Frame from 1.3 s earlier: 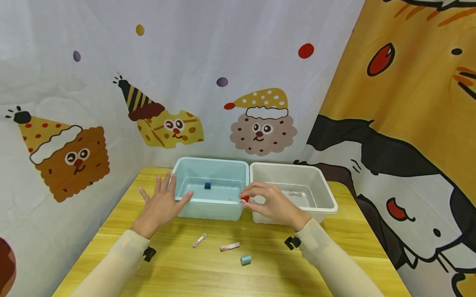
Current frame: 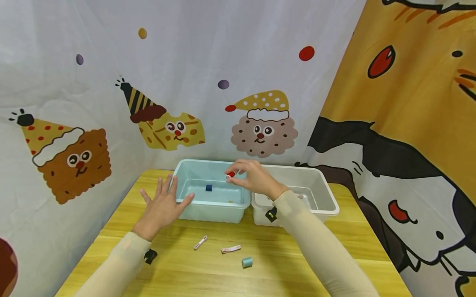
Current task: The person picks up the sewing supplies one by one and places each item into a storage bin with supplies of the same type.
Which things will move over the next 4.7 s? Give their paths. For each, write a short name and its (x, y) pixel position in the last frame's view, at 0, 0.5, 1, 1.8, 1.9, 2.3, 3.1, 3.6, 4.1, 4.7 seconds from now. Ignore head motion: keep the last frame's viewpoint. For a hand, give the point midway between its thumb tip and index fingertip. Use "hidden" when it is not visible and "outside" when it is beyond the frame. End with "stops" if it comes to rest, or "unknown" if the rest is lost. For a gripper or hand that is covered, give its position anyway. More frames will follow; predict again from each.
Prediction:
red thread spool: (231, 175) (227, 169) (226, 167) (226, 188) stops
right hand: (227, 179) (222, 172) (221, 170) (227, 168) (228, 169) (232, 176) (234, 193) (235, 206) (237, 217) (241, 230)

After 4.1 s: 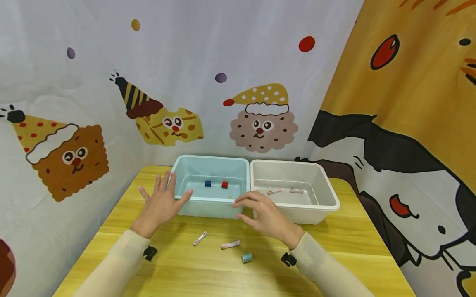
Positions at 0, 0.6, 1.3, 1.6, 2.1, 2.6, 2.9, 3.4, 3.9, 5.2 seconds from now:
light blue thread spool: (246, 258) (246, 258) (246, 258) (246, 259) (246, 258) (247, 257) (246, 256) (246, 255) (246, 253) (246, 240)
right hand: (236, 214) (239, 227) (241, 250) (242, 257) (243, 260) (244, 260) (244, 260) (244, 260) (244, 257) (244, 242)

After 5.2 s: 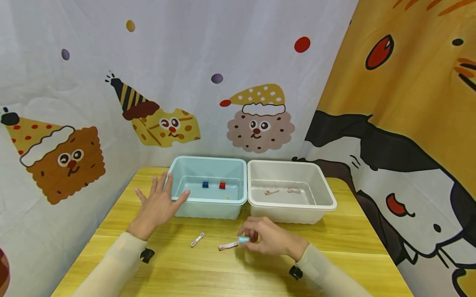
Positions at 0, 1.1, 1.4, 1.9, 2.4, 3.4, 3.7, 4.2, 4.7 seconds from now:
light blue thread spool: (243, 240) (239, 225) (237, 217) (233, 206) (227, 193) (219, 175) (219, 170) (224, 166) (227, 165)
right hand: (242, 242) (236, 229) (235, 221) (230, 209) (224, 197) (216, 177) (216, 173) (222, 167) (225, 167)

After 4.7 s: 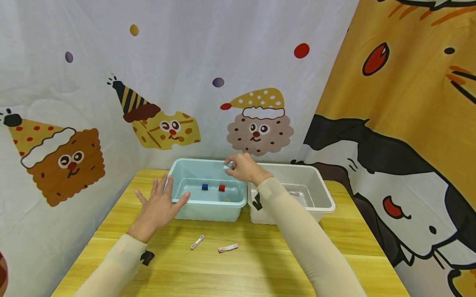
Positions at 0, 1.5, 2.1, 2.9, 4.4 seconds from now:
light blue thread spool: (228, 167) (230, 189) stops
right hand: (225, 169) (233, 179) (233, 195) (227, 225) (230, 251)

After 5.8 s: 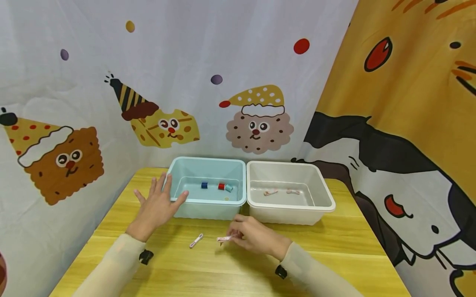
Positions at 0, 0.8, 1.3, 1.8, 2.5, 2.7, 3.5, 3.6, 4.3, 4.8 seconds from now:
folded pink and white measuring tape: (226, 238) (228, 231) (232, 227) (235, 223) (247, 199) (254, 191) (264, 177) (264, 175) (264, 170) (262, 192)
right hand: (230, 240) (232, 233) (235, 228) (240, 221) (254, 199) (259, 191) (269, 173) (269, 171) (267, 166) (266, 161)

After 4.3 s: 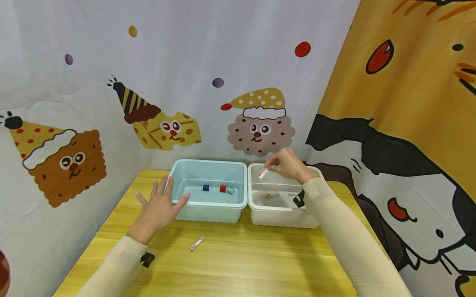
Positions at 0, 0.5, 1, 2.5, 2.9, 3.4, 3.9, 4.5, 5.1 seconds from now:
folded pink and white measuring tape: (265, 172) (263, 195) stops
right hand: (269, 168) (268, 164) (267, 165) (229, 211) (216, 229) (206, 246) (201, 248) (197, 247) (198, 250)

